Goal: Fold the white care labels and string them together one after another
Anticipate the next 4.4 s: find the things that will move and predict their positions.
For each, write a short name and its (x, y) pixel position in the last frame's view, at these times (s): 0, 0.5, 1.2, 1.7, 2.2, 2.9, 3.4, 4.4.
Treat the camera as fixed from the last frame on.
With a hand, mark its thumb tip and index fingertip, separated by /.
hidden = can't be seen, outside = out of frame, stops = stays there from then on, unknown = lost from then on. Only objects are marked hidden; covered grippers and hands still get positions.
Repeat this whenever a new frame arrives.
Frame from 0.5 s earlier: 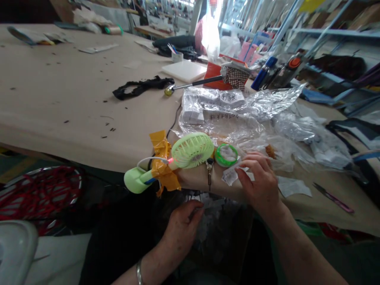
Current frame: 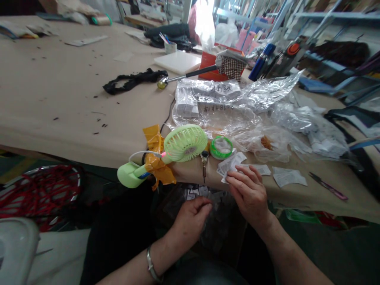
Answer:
white care labels: (233, 169) (223, 209) (225, 212) (222, 214) (219, 217) (215, 213) (212, 215) (217, 230)
left hand: (213, 205)/(217, 210) (232, 196)/(233, 199) (232, 202)/(233, 203) (233, 204)/(233, 207) (227, 203)/(229, 207) (226, 204)/(227, 203) (221, 201)/(220, 205) (228, 215)/(229, 226)
right hand: (232, 184)/(225, 181) (242, 203)/(239, 190) (233, 222)/(226, 223) (225, 229)/(218, 231) (280, 194)/(283, 180) (223, 224)/(214, 223) (217, 228)/(208, 227) (222, 221)/(214, 208)

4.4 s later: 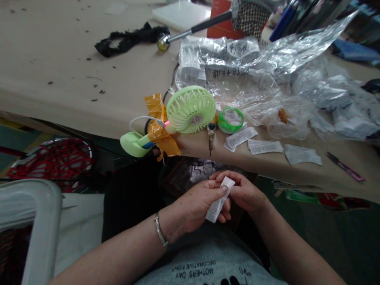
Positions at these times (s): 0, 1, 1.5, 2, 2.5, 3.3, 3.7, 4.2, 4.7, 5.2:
white care labels: (220, 199) (208, 187) (208, 161) (209, 161) (209, 159) hidden hidden hidden hidden hidden
white care labels: hidden hidden hidden hidden hidden (240, 143) (228, 174) (225, 183) (229, 184) (229, 184)
left hand: (232, 186)/(232, 196) (216, 177)/(219, 189) (208, 163)/(213, 165) (207, 159)/(211, 163) (206, 157)/(211, 162) (209, 174)/(214, 176) (238, 163)/(239, 167) (234, 170)/(237, 175) (239, 173)/(242, 175) (240, 175)/(239, 177)
right hand: (226, 191)/(218, 180) (216, 172)/(217, 177) (213, 162)/(213, 167) (214, 160)/(212, 163) (213, 159)/(211, 161) (239, 156)/(235, 153) (236, 186)/(228, 186) (259, 162)/(256, 152) (247, 187)/(240, 185) (229, 196)/(222, 196)

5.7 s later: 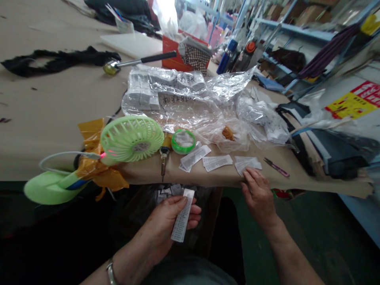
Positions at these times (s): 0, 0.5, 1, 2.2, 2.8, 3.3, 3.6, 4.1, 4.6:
white care labels: (183, 215) (184, 214) (173, 214) (173, 236) (166, 229) (162, 229) (159, 227) (161, 194) (163, 187)
white care label: (247, 165) (217, 186) hidden hidden hidden hidden hidden hidden hidden
left hand: (191, 199)/(194, 201) (191, 199)/(195, 202) (181, 199)/(179, 204) (185, 216)/(188, 229) (179, 210)/(181, 221) (173, 208)/(177, 217) (169, 207)/(174, 219) (161, 196)/(168, 197) (159, 190)/(166, 193)
right hand: (242, 182)/(242, 170) (223, 200)/(217, 196) (179, 227)/(170, 229) (183, 227)/(173, 211) (178, 213)/(173, 197) (175, 208)/(172, 195) (171, 203)/(173, 207) (167, 193)/(168, 199) (168, 188)/(168, 192)

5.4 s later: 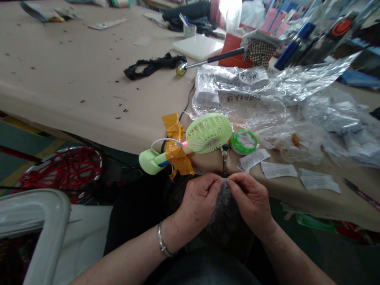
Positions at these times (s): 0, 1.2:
left hand: (221, 181)/(226, 188) (224, 200)/(229, 200)
right hand: (229, 184)/(228, 184) (253, 178)/(248, 176)

